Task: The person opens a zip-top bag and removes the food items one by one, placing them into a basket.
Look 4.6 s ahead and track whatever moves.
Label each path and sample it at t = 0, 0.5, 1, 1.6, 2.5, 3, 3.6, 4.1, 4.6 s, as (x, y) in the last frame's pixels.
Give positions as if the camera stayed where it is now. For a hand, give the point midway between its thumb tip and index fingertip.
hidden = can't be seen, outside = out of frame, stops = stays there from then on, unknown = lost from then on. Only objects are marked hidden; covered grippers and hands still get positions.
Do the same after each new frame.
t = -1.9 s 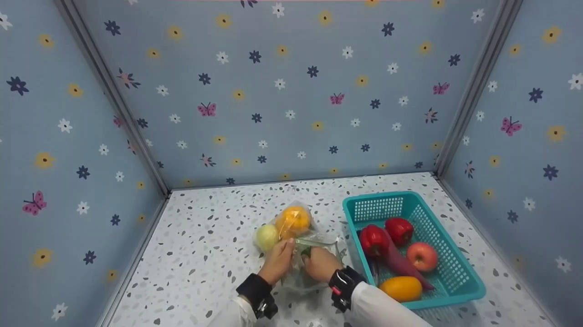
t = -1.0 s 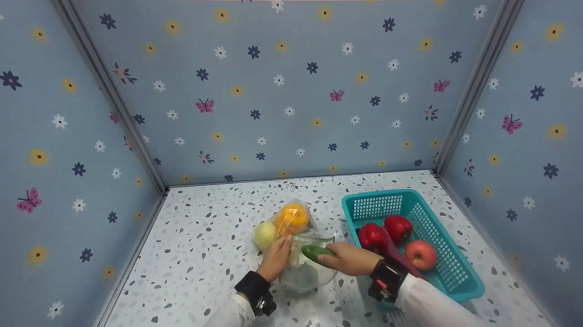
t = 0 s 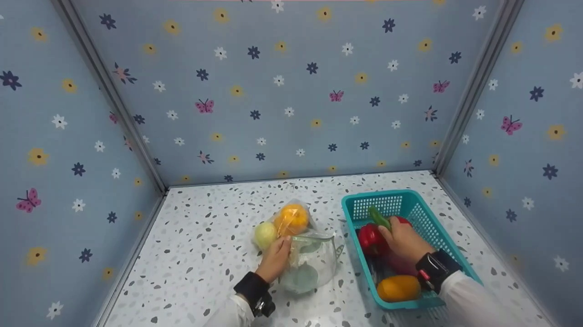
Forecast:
clear zip-top bag: (300, 251) (300, 251) (298, 249) (297, 249) (294, 244) stops
green cucumber: (383, 222) (393, 236) (392, 237) (400, 239) stops
yellow-brown potato: hidden hidden hidden hidden (287, 248) (284, 254) (284, 257) (286, 263) (291, 271)
left hand: (284, 239) (285, 238) (281, 238) (279, 236) (270, 235) (262, 232) (263, 230) (266, 233) (272, 236)
right hand: (374, 224) (389, 236) (387, 239) (330, 236) (284, 255) (275, 253) (272, 253) (278, 256) (283, 268)

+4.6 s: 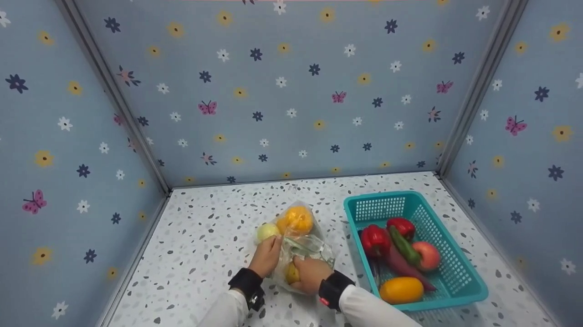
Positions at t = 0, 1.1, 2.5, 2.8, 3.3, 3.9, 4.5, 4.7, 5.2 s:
yellow-brown potato: (293, 272) (310, 267) (368, 242) (379, 256) (381, 266) (387, 266) (392, 267) stops
yellow-orange mango: (299, 219) (299, 219) (299, 219) (299, 219) (299, 219) (299, 219) (299, 219) (313, 237) (302, 239)
left hand: (274, 237) (287, 236) (286, 230) (288, 229) (286, 229) (286, 228) stops
right hand: (285, 269) (302, 267) (359, 243) (372, 259) (376, 265) (353, 255) (307, 256) (302, 250) (296, 241)

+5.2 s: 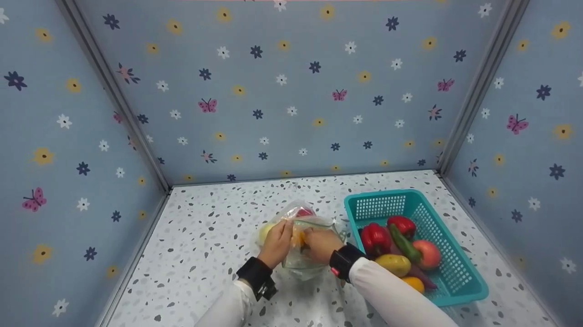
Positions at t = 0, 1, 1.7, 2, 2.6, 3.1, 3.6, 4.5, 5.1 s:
yellow-orange mango: (302, 238) (307, 240) (310, 248) (311, 256) (310, 260) (320, 246) (354, 230) (408, 221) (411, 224)
right hand: (296, 239) (303, 236) (302, 246) (302, 254) (298, 256) (308, 242) (342, 223) (397, 215) (403, 219)

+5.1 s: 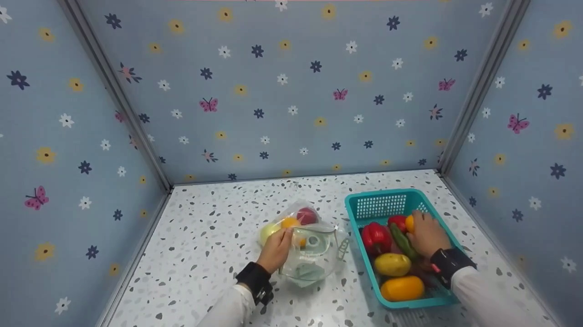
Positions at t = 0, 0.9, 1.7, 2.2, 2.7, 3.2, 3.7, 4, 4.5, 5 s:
yellow-orange mango: (291, 225) (291, 225) (291, 225) (291, 225) (291, 225) (291, 225) (303, 249) stops
left hand: (285, 230) (282, 227) (273, 223) (276, 222) (283, 228) (293, 237) (288, 224) (285, 221) (287, 222) (289, 224)
right hand: (404, 218) (357, 213) (291, 240) (298, 258) (303, 265) (310, 274) (301, 256) (297, 246) stops

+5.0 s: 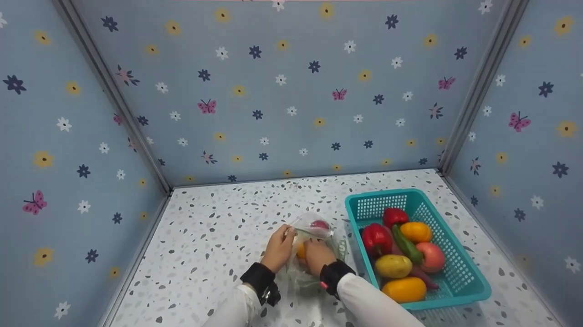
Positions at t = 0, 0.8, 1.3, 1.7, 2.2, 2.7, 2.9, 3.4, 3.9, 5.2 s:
yellow-orange mango: (302, 251) (306, 261) (305, 262) (303, 263) (308, 262) (325, 244) (338, 230) (365, 213) (373, 212) hidden
right hand: (295, 247) (296, 255) (293, 257) (293, 256) (299, 255) (316, 235) (329, 222) (356, 207) (366, 203) (337, 208)

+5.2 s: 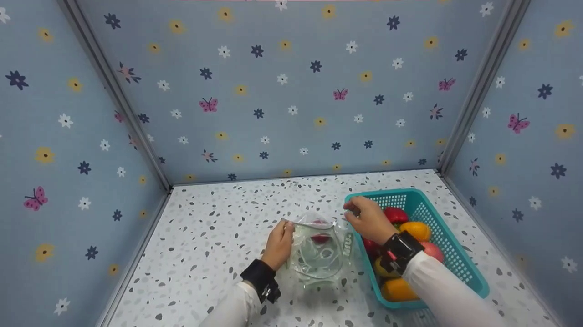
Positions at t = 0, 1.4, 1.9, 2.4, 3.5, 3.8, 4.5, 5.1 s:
small dark red fruit: (320, 232) (320, 232) hidden hidden (312, 250) (313, 253) (310, 260) (324, 253)
right hand: (337, 207) (299, 255) unknown

